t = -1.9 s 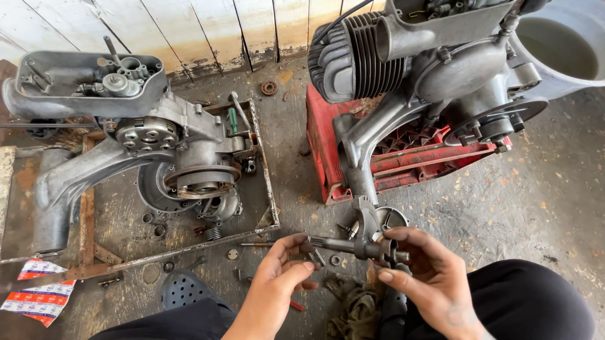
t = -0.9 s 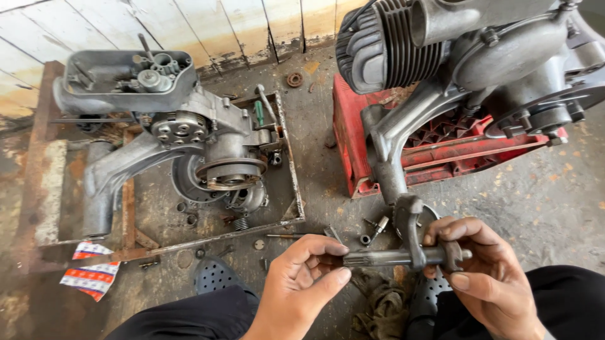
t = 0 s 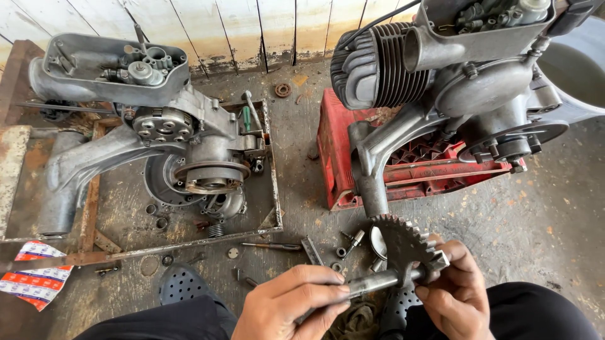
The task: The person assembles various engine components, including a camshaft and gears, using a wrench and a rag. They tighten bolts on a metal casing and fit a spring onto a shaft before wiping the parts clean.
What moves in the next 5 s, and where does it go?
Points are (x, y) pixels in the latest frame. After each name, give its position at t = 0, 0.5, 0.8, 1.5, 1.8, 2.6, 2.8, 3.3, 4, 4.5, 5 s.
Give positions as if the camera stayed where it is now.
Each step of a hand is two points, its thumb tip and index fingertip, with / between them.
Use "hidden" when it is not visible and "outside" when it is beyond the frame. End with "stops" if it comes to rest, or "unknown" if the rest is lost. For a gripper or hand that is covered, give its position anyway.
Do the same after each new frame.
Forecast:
metal shaft with toothed sector gear: (402, 268) (403, 278) (407, 286) (407, 295) (410, 297) (404, 292) (403, 291) (399, 292) (386, 278) (361, 269) (348, 271)
left hand: (342, 306)/(342, 297) (358, 334)/(358, 324) (361, 339)/(359, 331) outside/(364, 333) outside/(366, 337) outside/(368, 335) (366, 339)/(368, 334) (363, 339)/(366, 333) (338, 316)/(343, 298) (310, 279)/(318, 268) (292, 257)/(309, 251)
right hand: (423, 298)/(435, 267) (431, 255)/(417, 231) (423, 256)/(413, 236) (422, 256)/(421, 244) (426, 255)/(421, 243) (415, 249)/(412, 242) (413, 247)/(410, 242) (409, 247)/(402, 245) (405, 263)/(392, 241) (395, 293)/(380, 235) (378, 305)/(379, 246)

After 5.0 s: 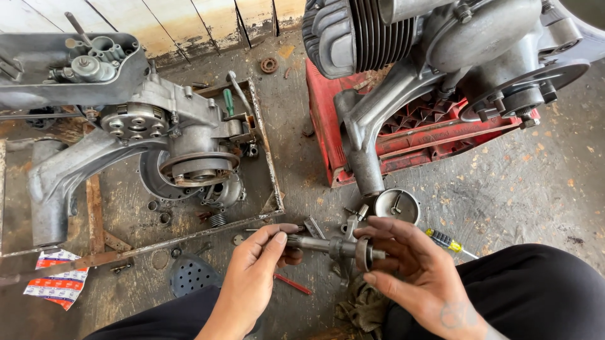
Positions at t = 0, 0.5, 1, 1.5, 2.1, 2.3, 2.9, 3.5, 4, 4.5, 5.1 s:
metal shaft with toothed sector gear: (340, 249) (343, 258) (354, 242) (358, 267) (384, 271) (392, 280) (372, 263) (359, 235) (374, 257) (367, 272) (351, 266)
steel coil spring: (217, 220) (217, 220) (217, 220) (217, 220) (217, 220) (219, 216) (215, 208) (238, 224) (310, 289) (339, 295) (320, 288)
left hand: (281, 239)/(300, 230) (286, 244)/(305, 238) (304, 263)/(313, 244) (284, 292)/(289, 270) (210, 226)/(206, 231) (222, 222)/(213, 228) (229, 215)/(216, 218) (239, 240)/(241, 215) (298, 299)/(301, 251) (313, 313)/(325, 257) (293, 308)/(320, 263)
right hand: (372, 283)/(371, 221) (367, 287)/(366, 233) (386, 259)/(370, 212) (359, 287)/(349, 257) (395, 293)/(389, 271) (404, 304)/(399, 280) (381, 282)/(377, 263) (375, 244)/(369, 216) (369, 280)/(376, 215) (362, 301)/(360, 234) (351, 300)/(343, 229)

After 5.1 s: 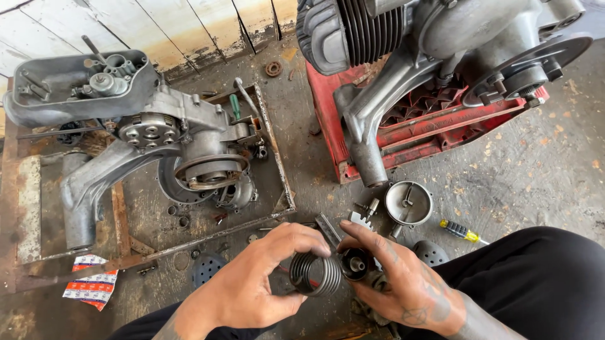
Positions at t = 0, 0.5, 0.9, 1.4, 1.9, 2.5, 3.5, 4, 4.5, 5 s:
metal shaft with toothed sector gear: (356, 259) (361, 259) (363, 261) (362, 263) (360, 268) (356, 251) (352, 268) (366, 272) (365, 276) (363, 280)
steel coil spring: (315, 273) (323, 269) (314, 273) (315, 266) (313, 259) (287, 240) (323, 237) (339, 246) (342, 267) (340, 272)
left hand: (301, 299)/(323, 255) (292, 291)/(331, 261) (303, 299)/(333, 254) (311, 295)/(331, 244) (320, 291)/(330, 242) (307, 262)/(310, 217) (341, 250)/(338, 226) (353, 276)/(344, 229) (353, 300)/(360, 244) (356, 307)/(356, 241)
right hand: (359, 291)/(347, 223) (364, 292)/(352, 227) (365, 292)/(353, 228) (363, 293)/(351, 228) (359, 297)/(347, 231) (369, 269)/(368, 208) (350, 290)/(360, 216) (357, 288)/(362, 217) (371, 292)/(371, 229) (366, 305)/(355, 236)

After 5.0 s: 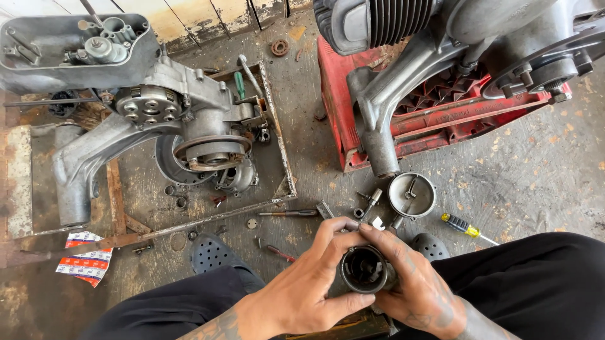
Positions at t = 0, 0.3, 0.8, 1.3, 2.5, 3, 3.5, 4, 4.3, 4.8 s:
metal shaft with toothed sector gear: (371, 272) (373, 271) (354, 257) (350, 260) (342, 253) (337, 249) (332, 252) (331, 259) (333, 268) (353, 268)
steel coil spring: (364, 269) (368, 267) (385, 252) (380, 251) (366, 246) (367, 253) (362, 265) (361, 274) (361, 281) (368, 245)
left hand: (365, 300)/(367, 233) (374, 303)/(362, 225) (359, 280)/(356, 242) (357, 280)/(348, 261) (340, 268)/(336, 254) (338, 261)/(340, 240) (335, 269)/(342, 247) (336, 274)/(347, 252) (338, 283)/(339, 268) (356, 271)/(365, 263)
right hand: (371, 297)/(364, 227) (369, 293)/(358, 237) (370, 292)/(382, 218) (397, 290)/(375, 221) (365, 276)/(369, 248) (364, 285)/(373, 221) (373, 294)/(358, 244) (382, 297)/(351, 255) (388, 300)/(348, 266) (356, 277)/(350, 218)

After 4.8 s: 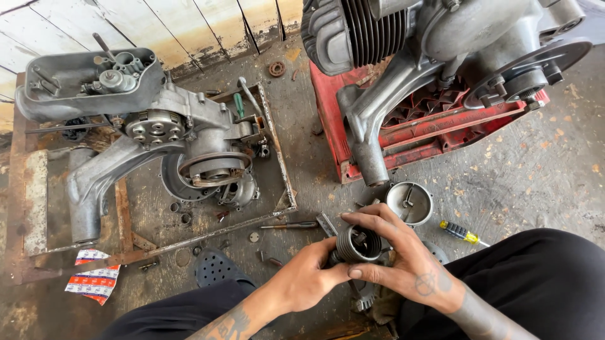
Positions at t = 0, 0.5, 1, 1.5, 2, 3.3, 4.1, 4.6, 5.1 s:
metal shaft with toothed sector gear: (348, 268) (339, 255) (336, 258) (335, 263) (354, 271) (309, 233) (247, 243) (291, 242) (334, 242)
steel coil spring: (359, 245) (358, 241) (357, 243) (356, 246) (367, 236) (372, 210) hidden hidden (287, 280)
dirty olive-brown rag: (383, 307) (383, 307) (383, 307) (383, 307) (383, 307) (383, 307) (383, 307) (364, 299) (338, 313)
left hand: (351, 271)/(360, 263) (348, 266)/(353, 259) (347, 271)/(354, 266) (348, 278)/(356, 260) (342, 286)/(355, 275) (288, 237)/(312, 219) (245, 236)/(252, 235) (288, 245)/(294, 241) (331, 242)/(335, 247)
right hand: (349, 275)/(342, 220) (353, 268)/(348, 221) (358, 267)/(356, 223) (357, 273)/(353, 228) (376, 260)/(361, 212) (380, 215)/(370, 192) (336, 263)/(342, 235) (395, 275)/(393, 256) (398, 281)/(403, 278)

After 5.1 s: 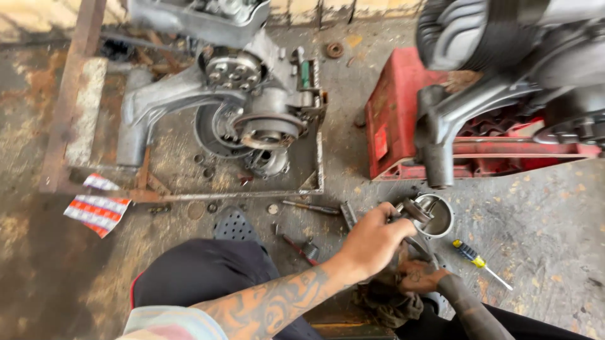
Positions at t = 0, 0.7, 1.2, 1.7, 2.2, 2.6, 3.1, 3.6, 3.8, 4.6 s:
metal shaft with toothed sector gear: (408, 227) (416, 237) (373, 214) (351, 210) (360, 212) (372, 214) (379, 198) (391, 219) (400, 227) (396, 245)
dirty olive-brown rag: (389, 295) (540, 336) hidden (330, 310) (301, 289) (301, 305) hidden hidden hidden hidden
left hand: (409, 226)/(405, 232) (389, 213)/(424, 207) (357, 204)/(368, 195) (336, 190)/(339, 199) (330, 201)/(349, 217) (330, 217)/(356, 217) (337, 230)/(357, 209) (357, 230)/(371, 207) (372, 242)/(384, 229) (374, 261)/(377, 232)
right hand: (407, 285)/(410, 284) (548, 306)/(518, 257) (396, 246)/(383, 199) (352, 234)/(350, 208) (370, 220)/(357, 207) (376, 221)/(363, 211) (375, 213)/(359, 203) (387, 230)/(399, 191) (397, 240)/(413, 184) (414, 253)/(393, 226)

